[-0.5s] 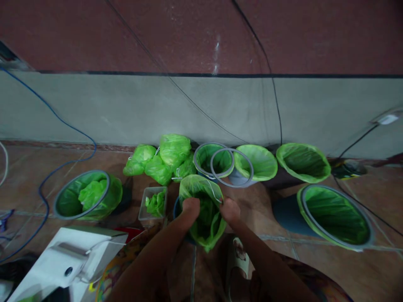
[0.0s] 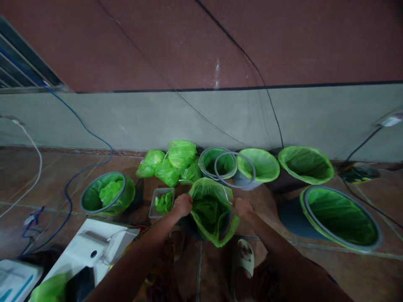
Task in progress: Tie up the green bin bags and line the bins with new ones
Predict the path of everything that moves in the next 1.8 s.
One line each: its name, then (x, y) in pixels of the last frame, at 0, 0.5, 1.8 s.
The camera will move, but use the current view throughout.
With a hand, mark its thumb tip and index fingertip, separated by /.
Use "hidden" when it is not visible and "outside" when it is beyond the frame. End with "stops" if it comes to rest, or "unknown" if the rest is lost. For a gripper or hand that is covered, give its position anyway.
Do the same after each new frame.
left hand: (187, 206)/(192, 204) (216, 202)/(216, 209) (206, 193)/(211, 192)
right hand: (232, 204)/(233, 208) (224, 206)/(224, 208) (227, 195)/(226, 199)

